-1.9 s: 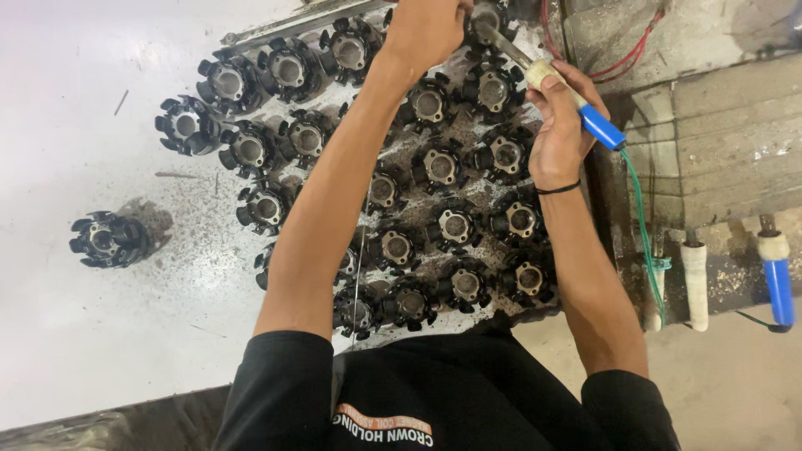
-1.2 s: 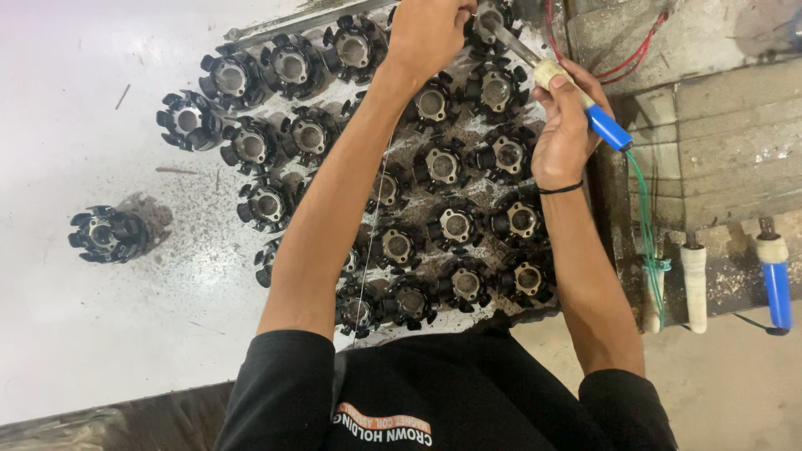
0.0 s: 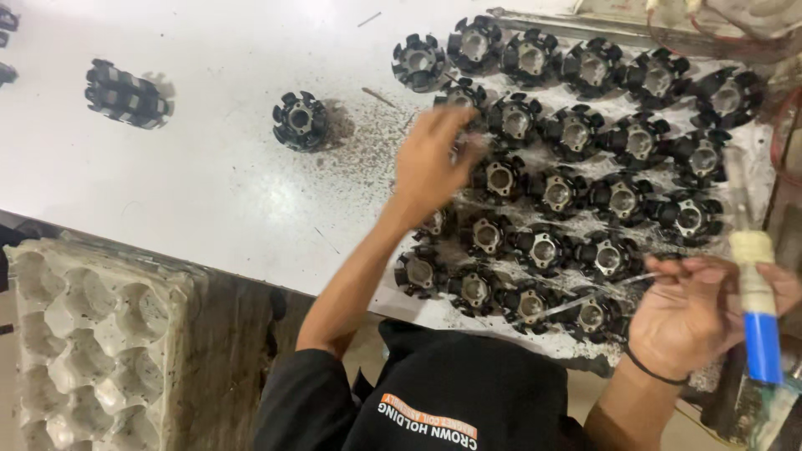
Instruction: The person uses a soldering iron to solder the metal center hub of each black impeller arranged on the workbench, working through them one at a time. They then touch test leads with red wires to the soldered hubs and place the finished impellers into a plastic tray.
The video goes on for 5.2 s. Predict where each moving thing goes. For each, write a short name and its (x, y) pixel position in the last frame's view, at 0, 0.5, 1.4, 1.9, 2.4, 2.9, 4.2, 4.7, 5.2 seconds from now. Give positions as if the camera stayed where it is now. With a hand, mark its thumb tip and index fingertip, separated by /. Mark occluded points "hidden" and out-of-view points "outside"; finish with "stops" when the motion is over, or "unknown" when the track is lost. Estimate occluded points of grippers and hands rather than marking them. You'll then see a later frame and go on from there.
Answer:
blue-handled soldering iron: (753, 269) (710, 250) (647, 237) (638, 250) (637, 245) (642, 252) (620, 254) (626, 255) (617, 253)
thin solder wire: (589, 298) (581, 327) (556, 296) (563, 329) (559, 327) (555, 328) (552, 337) stops
black impeller with metal hub: (417, 61) (398, 55) (417, 42) (408, 47) (423, 43) stops
black impeller with metal hub: (299, 120) (299, 120) (299, 120) (299, 120) (299, 120) (301, 117) (406, 99) stops
black impeller with metal hub: hidden hidden hidden hidden hidden hidden (330, 137) (393, 155) (392, 155)
black impeller with metal hub: (105, 88) (105, 88) (105, 88) (105, 88) (105, 88) (105, 88) hidden hidden (149, 102)
black impeller with metal hub: (129, 96) (129, 96) (129, 96) (129, 96) (129, 96) (129, 96) hidden hidden (165, 109)
black impeller with metal hub: (153, 105) (153, 105) (153, 105) (153, 105) (153, 105) (153, 105) (153, 105) (153, 105) (186, 120)
left hand: (485, 142)/(478, 113) (404, 93)/(400, 64) (419, 86)/(406, 31) (410, 13)/(397, 28) (430, 75)/(413, 10) (346, 118)/(308, 118) (365, 154)/(338, 146) (381, 152)/(356, 121) (185, 105)/(164, 93)
right hand: (701, 265)/(751, 266) (663, 252)/(710, 258) (604, 251)/(642, 246) (601, 262)/(636, 256) (598, 260)/(632, 254) (602, 261)/(637, 257) (586, 271)/(617, 268) (593, 270)/(627, 266) (583, 269)/(617, 265)

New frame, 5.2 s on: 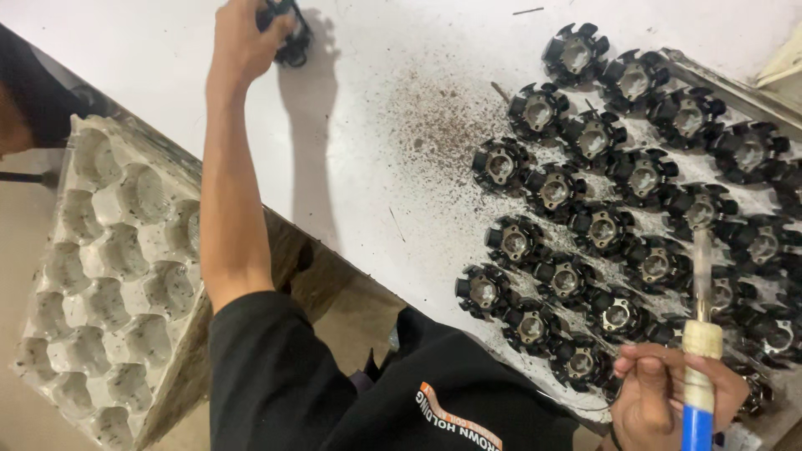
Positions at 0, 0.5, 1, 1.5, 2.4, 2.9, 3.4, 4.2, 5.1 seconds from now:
blue-handled soldering iron: (702, 351) (696, 353) (684, 347) (674, 346) outside outside outside outside (717, 130)
thin solder wire: (595, 406) (592, 405) (584, 402) (573, 397) (549, 333) (532, 290) hidden hidden hidden
black impeller with metal hub: (269, 18) (445, 214) (468, 216) stops
black impeller with metal hub: (283, 31) (355, 78) (357, 78) (427, 277) hidden hidden (433, 270) stops
black impeller with metal hub: (293, 46) (355, 88) stops
left hand: (302, 32)/(284, 11) (438, 235)/(441, 210) (394, 100)/(360, 80) (416, 306)/(428, 279) (565, 270)/(599, 288) outside outside (523, 197)/(520, 195) (541, 28)/(547, 27)
right hand: (657, 352)/(695, 361) (652, 359)/(684, 365) (643, 352)/(681, 355) (629, 355)/(667, 356) outside outside outside outside (727, 120)/(711, 102)

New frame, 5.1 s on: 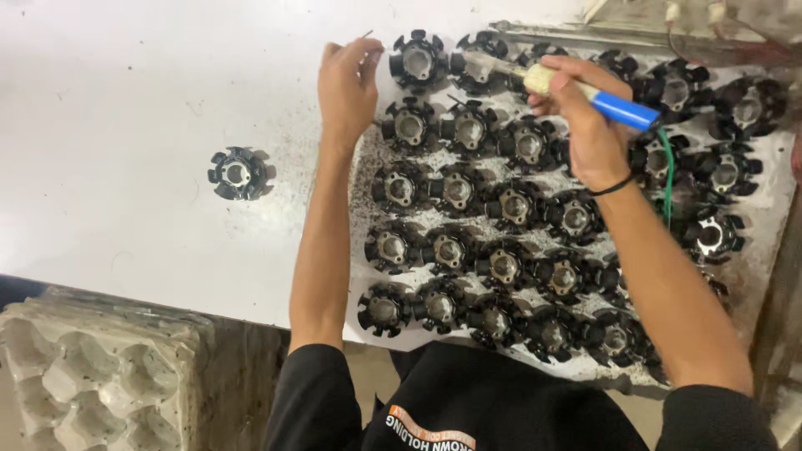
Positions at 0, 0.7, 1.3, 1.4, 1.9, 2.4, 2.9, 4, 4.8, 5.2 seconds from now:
blue-handled soldering iron: (558, 86) (505, 93) (505, 90) (503, 90) (510, 85) (504, 85) (501, 160) (502, 155) (540, 154) (496, 226)
thin solder wire: hidden (299, 281) (300, 288) (300, 287) (301, 289) (304, 284) (303, 272) hidden hidden (302, 308)
left hand: (378, 51)/(383, 49) (397, 67)/(402, 61) (399, 66)/(405, 65) (400, 65)/(408, 61) (399, 67)/(408, 67) (399, 64)/(406, 57) (381, 133)/(394, 119) (394, 128)/(397, 128) (381, 158)/(381, 154) (373, 205)/(380, 186)
right hand: (558, 78)/(543, 62) (498, 89)/(493, 73) (501, 86)/(493, 70) (502, 87)/(493, 69) (507, 85)/(497, 67) (510, 84)/(499, 63) (497, 161)/(490, 141) (497, 158)/(492, 137) (528, 164)/(522, 138) (491, 231)/(489, 208)

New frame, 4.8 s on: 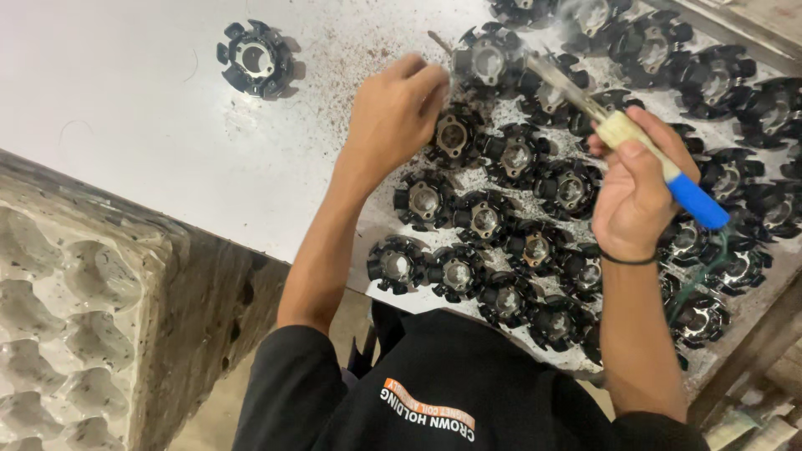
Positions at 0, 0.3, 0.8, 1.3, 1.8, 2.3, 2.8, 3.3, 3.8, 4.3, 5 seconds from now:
blue-handled soldering iron: (632, 143) (542, 206) (540, 204) (541, 197) (539, 198) (591, 212) (517, 264) (512, 260) (517, 261) (520, 254) (482, 327)
thin solder wire: hidden (309, 244) (315, 241) hidden hidden hidden (316, 273) (320, 273) (323, 273) (321, 267) hidden
left hand: (442, 92)/(445, 88) (416, 146)/(433, 127) (429, 148)/(432, 141) (424, 144)/(430, 139) (424, 147)/(430, 140) (409, 171)/(412, 164) (398, 217)/(404, 207) (400, 223)/(408, 207) (401, 217)/(408, 207) (408, 209)/(409, 203) (370, 282)/(374, 271)
right hand: (614, 149)/(616, 117) (536, 210)/(538, 185) (531, 206)/(530, 179) (533, 201)/(532, 175) (535, 200)/(535, 173) (579, 221)/(577, 191) (510, 268)/(513, 241) (505, 263)/(507, 237) (514, 263)/(514, 237) (523, 262)/(520, 234) (477, 332)/(475, 304)

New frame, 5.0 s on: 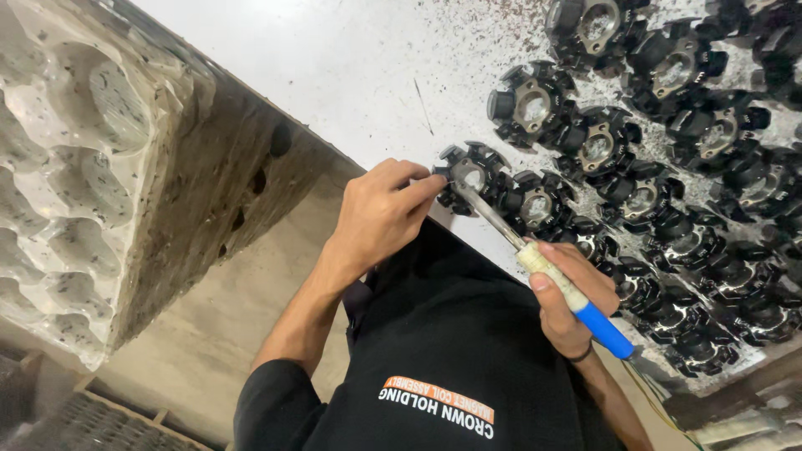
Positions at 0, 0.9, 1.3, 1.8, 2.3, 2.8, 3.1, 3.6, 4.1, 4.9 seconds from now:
blue-handled soldering iron: (546, 273) (553, 273) (549, 276) (570, 299) (559, 295) (541, 299) (542, 301) (561, 295) (653, 254) (631, 239)
left hand: (428, 193)/(440, 179) (428, 202)/(446, 184) (429, 199)/(444, 182) (407, 197)/(426, 182) (427, 205)/(437, 192) (422, 203)/(434, 190) (423, 199)/(440, 186) (420, 200)/(438, 190) (368, 155)/(361, 151) (494, 141)/(501, 124)
right hand: (539, 277)/(545, 246) (547, 277)/(556, 247) (544, 281)/(550, 249) (559, 301)/(577, 271) (547, 294)/(565, 268) (519, 293)/(541, 272) (523, 293)/(544, 273) (542, 285)/(561, 265) (647, 261)/(675, 240) (612, 229)/(641, 205)

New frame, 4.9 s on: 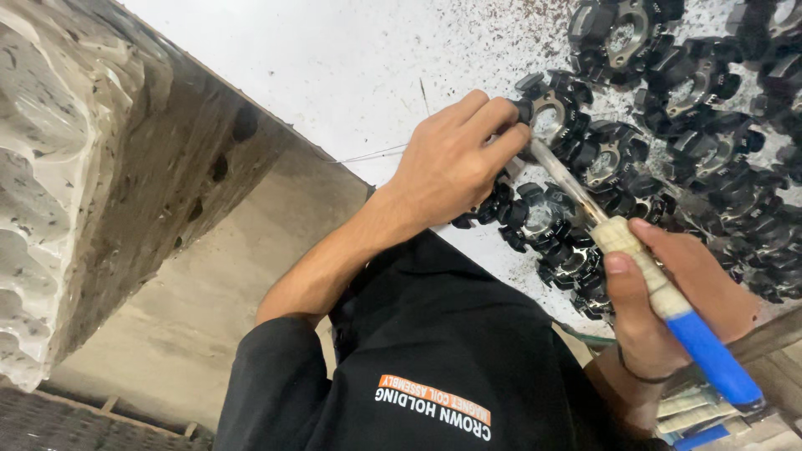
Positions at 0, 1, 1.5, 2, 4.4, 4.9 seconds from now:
blue-handled soldering iron: (637, 263) (722, 184) (781, 155) outside outside outside
thin solder wire: (370, 155) (387, 108) (389, 106) hidden (394, 42) (392, 53)
left hand: (501, 151)/(512, 135) (563, 61)/(575, 47) (567, 46)/(584, 38) unknown
right hand: (618, 252)/(649, 230) (719, 181)/(773, 173) (774, 160)/(791, 137) outside outside outside

